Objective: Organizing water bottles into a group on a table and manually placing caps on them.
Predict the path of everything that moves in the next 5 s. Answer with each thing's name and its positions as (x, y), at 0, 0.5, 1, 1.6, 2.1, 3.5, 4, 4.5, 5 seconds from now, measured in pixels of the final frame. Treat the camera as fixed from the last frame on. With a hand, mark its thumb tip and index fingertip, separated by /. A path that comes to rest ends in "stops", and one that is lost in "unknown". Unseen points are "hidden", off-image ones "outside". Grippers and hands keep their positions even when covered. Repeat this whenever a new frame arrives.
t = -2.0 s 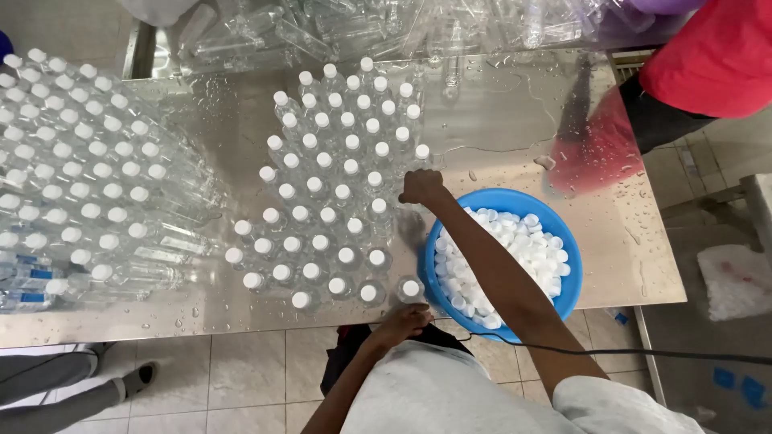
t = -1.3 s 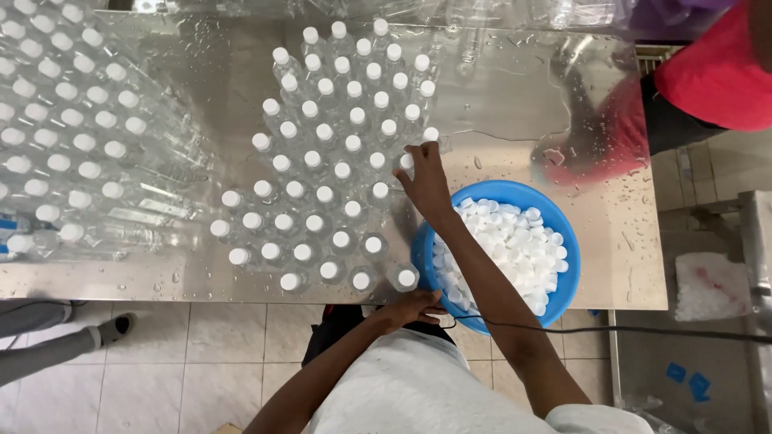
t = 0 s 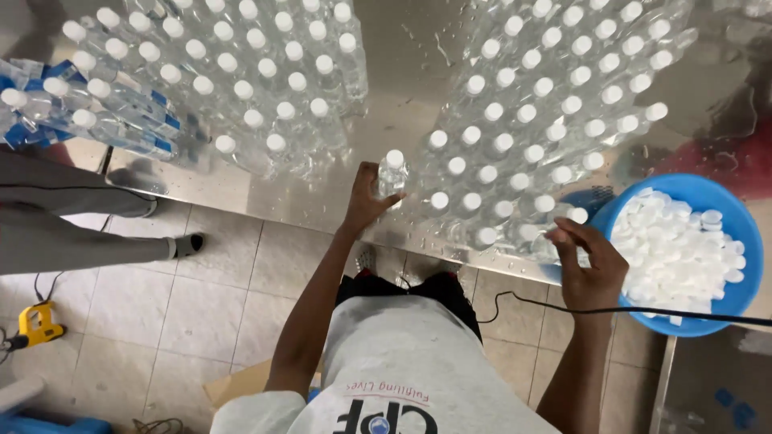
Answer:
clear water bottle with white cap: (392, 176) (335, 236) (323, 254) (315, 261) (272, 278) (218, 114) stops
clear water bottle with white cap: (429, 154) (429, 154) (429, 154) (429, 154) (429, 154) (370, 183) (359, 192) (360, 205) (322, 254)
left hand: (404, 196)/(386, 175) (353, 259)/(363, 219) (336, 280)/(356, 247) (319, 282)/(347, 240) (293, 292)/(317, 289) (360, 231)/(322, 173) (365, 207)/(366, 197) (356, 244)/(365, 199) (298, 296)/(346, 264)
right hand: (557, 230)/(557, 219) (394, 241)/(369, 219) (380, 228)/(399, 216) (383, 210)/(418, 239) (356, 218)/(377, 236) (373, 183)/(384, 165) (414, 160)/(413, 147) (393, 167)/(406, 181) (370, 258)/(360, 221)

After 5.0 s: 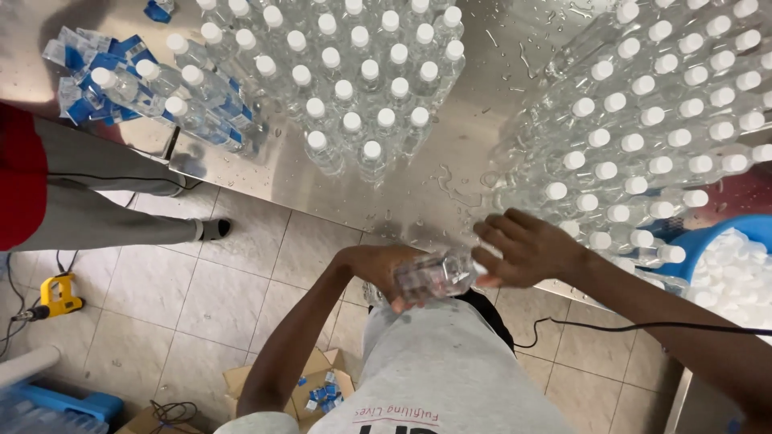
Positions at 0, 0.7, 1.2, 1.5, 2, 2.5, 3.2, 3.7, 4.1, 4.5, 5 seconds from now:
clear water bottle with white cap: (428, 276) (370, 215) (338, 178) stops
clear water bottle with white cap: (533, 200) (533, 200) (533, 200) (515, 204) (467, 226) (483, 230) (460, 250) (430, 272) (394, 223) (351, 200) (316, 173)
left hand: (398, 316)/(441, 285) (381, 226)/(356, 200) (367, 178)/(312, 159) (365, 191)/(295, 176) (459, 231)/(458, 212) (462, 234)/(463, 215) (440, 280)/(451, 241) (427, 301)/(434, 261) (396, 235)/(380, 206) (378, 196)/(326, 189) (339, 166)/(295, 155)
right hand: (480, 286)/(467, 245) (426, 206)/(429, 247) (538, 197)/(559, 188) (500, 189)/(514, 178) (512, 166)/(520, 139) (503, 182)/(489, 162) (501, 215)/(528, 247) (486, 227)/(502, 256) (442, 189)/(459, 235) (481, 232)/(485, 249) (484, 244)/(485, 255)

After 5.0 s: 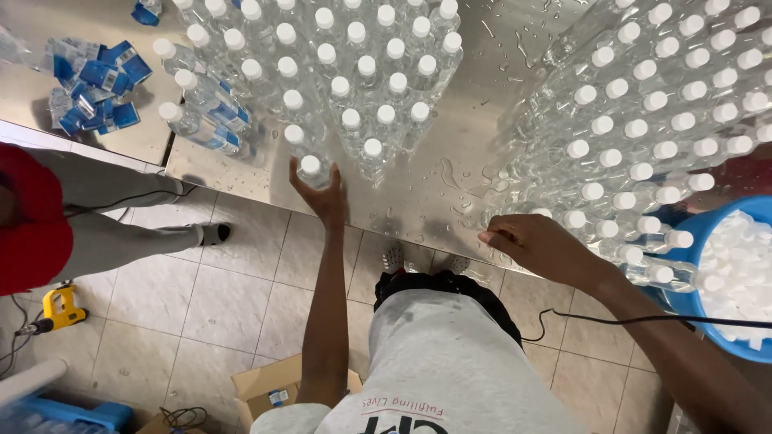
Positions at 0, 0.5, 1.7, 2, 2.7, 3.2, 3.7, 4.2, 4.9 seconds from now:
clear water bottle with white cap: (315, 175) (307, 168) (314, 124) stops
clear water bottle with white cap: hidden hidden (478, 224) (481, 215) (456, 197) (471, 219) (452, 246) (435, 244) (317, 185)
left hand: (337, 166)/(292, 158) (334, 158)/(271, 154) (416, 213)/(392, 182) (470, 246)/(468, 196) (462, 207)/(457, 195) (476, 248)/(472, 211) (451, 274)/(468, 250) (440, 275)/(428, 228) (344, 190)/(304, 173)
right hand: (489, 236)/(491, 247) (495, 242)/(495, 249) (488, 227)/(490, 214) (502, 189)/(498, 176) (509, 169)/(498, 157) (501, 180)/(495, 179) (512, 241)/(501, 202) (473, 212)/(487, 224) (469, 191)/(468, 234)

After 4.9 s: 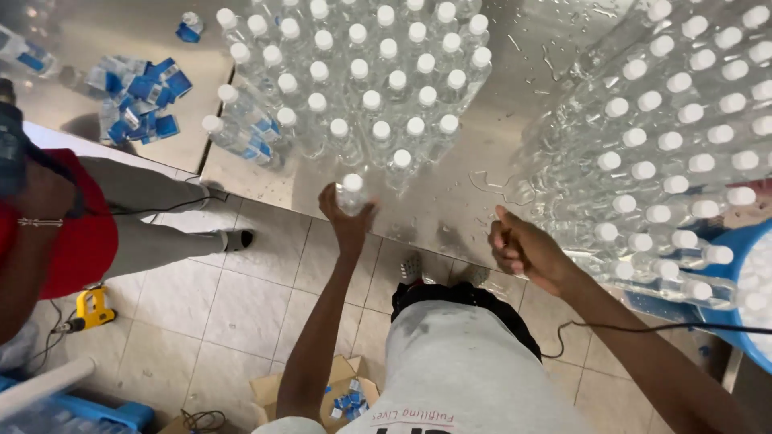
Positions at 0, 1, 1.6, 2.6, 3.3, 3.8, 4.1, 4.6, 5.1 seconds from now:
clear water bottle with white cap: (351, 195) (328, 149) stops
clear water bottle with white cap: (581, 175) (581, 175) (499, 217) (487, 230) (475, 285) (427, 238) (354, 190) (355, 155) (355, 155)
clear water bottle with white cap: (587, 128) (587, 128) (587, 128) (587, 128) (587, 128) (587, 128) (587, 128) (587, 128) (529, 189)
left hand: (374, 200)/(336, 183) (347, 144)/(300, 148) (505, 263)/(503, 209) (492, 259)/(493, 229) (457, 314)/(480, 285) (410, 253)/(407, 220) (374, 200)/(332, 188) (365, 176)/(338, 176) (472, 231)/(442, 186)
right hand: (503, 204)/(500, 247) (586, 164)/(598, 154) (540, 200)/(536, 177) (533, 192)/(536, 194) (549, 255)/(541, 268) (466, 212)/(480, 252) (525, 230)/(531, 252) (596, 113)/(617, 102) (530, 189)/(542, 171)

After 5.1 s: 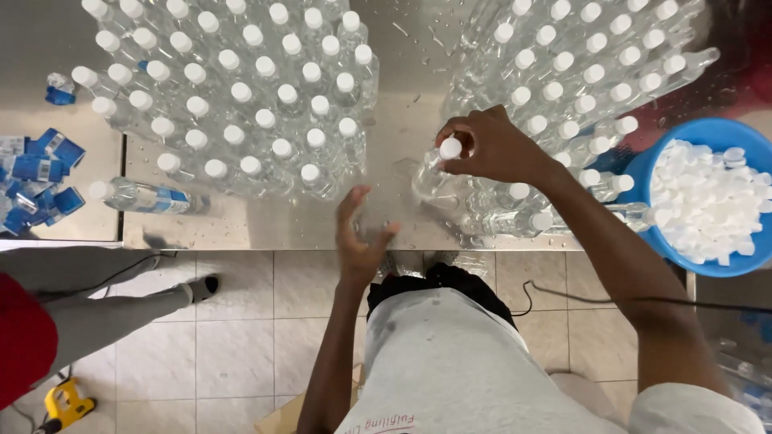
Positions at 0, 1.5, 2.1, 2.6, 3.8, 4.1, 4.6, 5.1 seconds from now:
clear water bottle with white cap: (433, 172) (430, 235) (403, 284) (351, 244) (297, 199) stops
clear water bottle with white cap: (497, 200) (497, 200) (497, 200) (497, 200) (431, 233) (393, 225) (399, 221) (407, 259)
left hand: (398, 225)/(358, 189) (436, 261)/(426, 223) (418, 296)/(422, 281) (362, 260)/(335, 230) (433, 261)/(429, 218) (404, 227)/(403, 219) (409, 232)/(406, 212) (406, 289)/(422, 255)
right hand: (437, 171)/(446, 150) (453, 202)/(490, 225) (454, 218)/(473, 246) (413, 203)/(430, 245) (448, 218)/(445, 198) (454, 190)/(450, 168) (443, 194)/(434, 177) (453, 232)/(445, 224)

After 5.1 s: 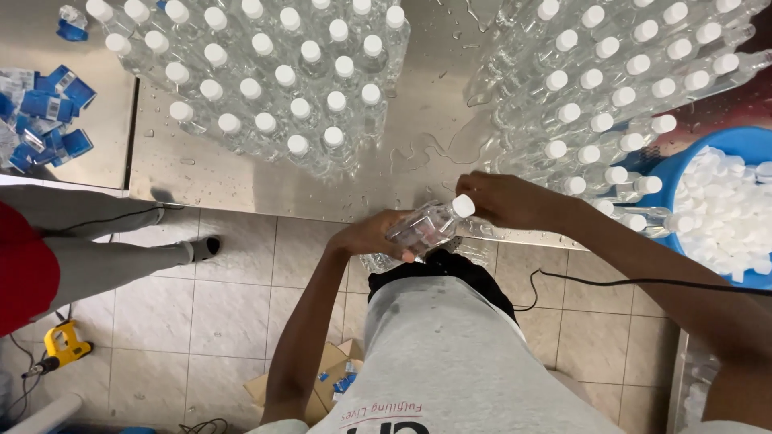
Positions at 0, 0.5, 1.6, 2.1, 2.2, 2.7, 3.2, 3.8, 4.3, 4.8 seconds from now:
clear water bottle with white cap: (420, 233) (409, 251) (240, 212) (156, 107) (157, 91) stops
clear water bottle with white cap: (523, 40) (523, 40) (523, 40) (523, 40) (523, 40) (523, 40) (436, 152) (415, 186) (422, 194) (437, 217)
left hand: (414, 264)/(433, 232) (404, 272)/(428, 255) (291, 213)/(239, 195) (204, 119)/(150, 102) (200, 140)/(160, 104) (254, 206)/(236, 200) (445, 196)/(408, 129) (433, 183)/(429, 179) (436, 210)/(438, 186) (444, 246)/(435, 204)
right hand: (468, 211)/(461, 202) (462, 236)/(447, 210) (446, 187)/(447, 211) (490, 201)/(493, 221) (498, 180)/(500, 198) (526, 14)/(548, 5) (458, 137)/(458, 112) (469, 141)/(465, 127) (459, 151)/(456, 141) (470, 175)/(485, 192)

